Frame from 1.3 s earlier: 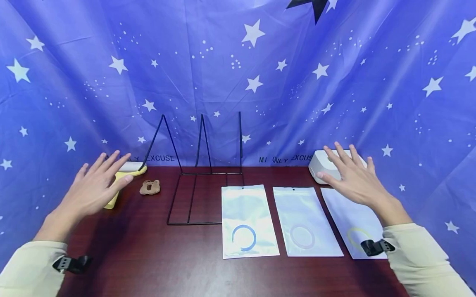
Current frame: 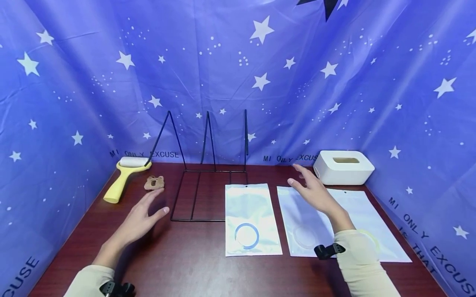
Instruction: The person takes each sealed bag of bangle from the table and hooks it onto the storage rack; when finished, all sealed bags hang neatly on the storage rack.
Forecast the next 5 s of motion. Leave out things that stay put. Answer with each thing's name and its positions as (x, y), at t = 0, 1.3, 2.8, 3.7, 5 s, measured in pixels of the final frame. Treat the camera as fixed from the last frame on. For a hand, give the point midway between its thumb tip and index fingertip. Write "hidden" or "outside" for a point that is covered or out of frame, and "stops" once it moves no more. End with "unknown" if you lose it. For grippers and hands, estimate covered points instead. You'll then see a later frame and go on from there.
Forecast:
sealed bag with blue bangle: (251, 219) (251, 219) (251, 215) (253, 214) (233, 207)
left hand: (167, 199) (175, 211) stops
right hand: (295, 172) (275, 186) (271, 185) (282, 183) (266, 180)

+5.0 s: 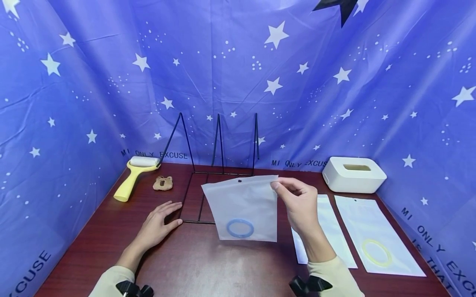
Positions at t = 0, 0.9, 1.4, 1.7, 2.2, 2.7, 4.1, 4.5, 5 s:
sealed bag with blue bangle: (244, 210) (219, 207) (208, 206) (201, 205) (188, 206) (171, 204) (172, 189) (174, 180) (177, 169)
left hand: (184, 214) (183, 213) (176, 213) (174, 220) (168, 223) (152, 218) (155, 202) (157, 194) (160, 184)
right hand: (277, 184) (249, 179) (237, 179) (230, 177) (218, 177) (202, 173) (199, 160) (201, 151) (203, 141)

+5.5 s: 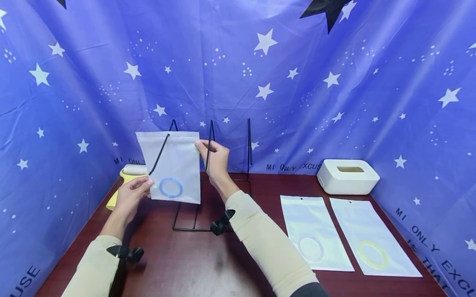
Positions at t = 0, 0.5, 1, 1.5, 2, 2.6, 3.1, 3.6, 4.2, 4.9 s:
sealed bag with blue bangle: (172, 167) (176, 160) (178, 157) stops
left hand: (154, 182) (157, 173) (161, 170) (161, 169) (155, 173) (160, 191) (172, 207) (174, 215) (178, 220) (178, 222)
right hand: (198, 141) (200, 133) (201, 130) (200, 133) (204, 139) (224, 156) (256, 173) (293, 178) (324, 183) (338, 193)

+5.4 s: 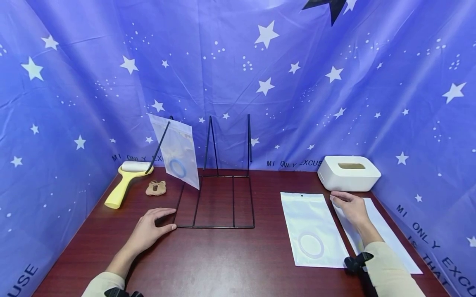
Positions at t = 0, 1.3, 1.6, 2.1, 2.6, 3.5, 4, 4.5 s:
sealed bag with pale pink bangle: (313, 228) (313, 228) (312, 227) (312, 224) (315, 220) (318, 220) (316, 215) hidden
right hand: (336, 195) (326, 202) (327, 202) (330, 198) (336, 194) (343, 186) (342, 182) (338, 181)

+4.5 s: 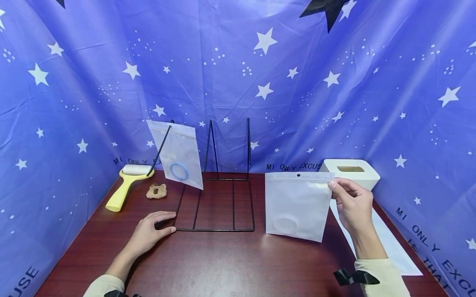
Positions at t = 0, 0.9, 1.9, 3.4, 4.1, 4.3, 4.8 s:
sealed bag with pale pink bangle: (297, 207) (277, 212) (238, 207) (212, 205) (211, 196) (211, 192) (211, 184)
left hand: (178, 223) (178, 223) (184, 220) (189, 231) (189, 220) (191, 215) (192, 207)
right hand: (336, 183) (316, 187) (275, 181) (245, 179) (243, 172) (243, 168) (242, 159)

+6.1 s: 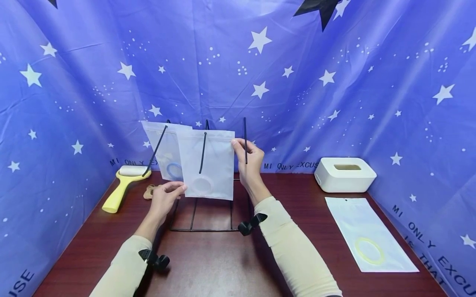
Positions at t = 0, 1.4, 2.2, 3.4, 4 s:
sealed bag with pale pink bangle: (207, 165) (211, 156) stops
left hand: (188, 186) (184, 186) (174, 211) (175, 224) (175, 223)
right hand: (235, 139) (238, 141) (274, 165) (365, 191) (373, 201)

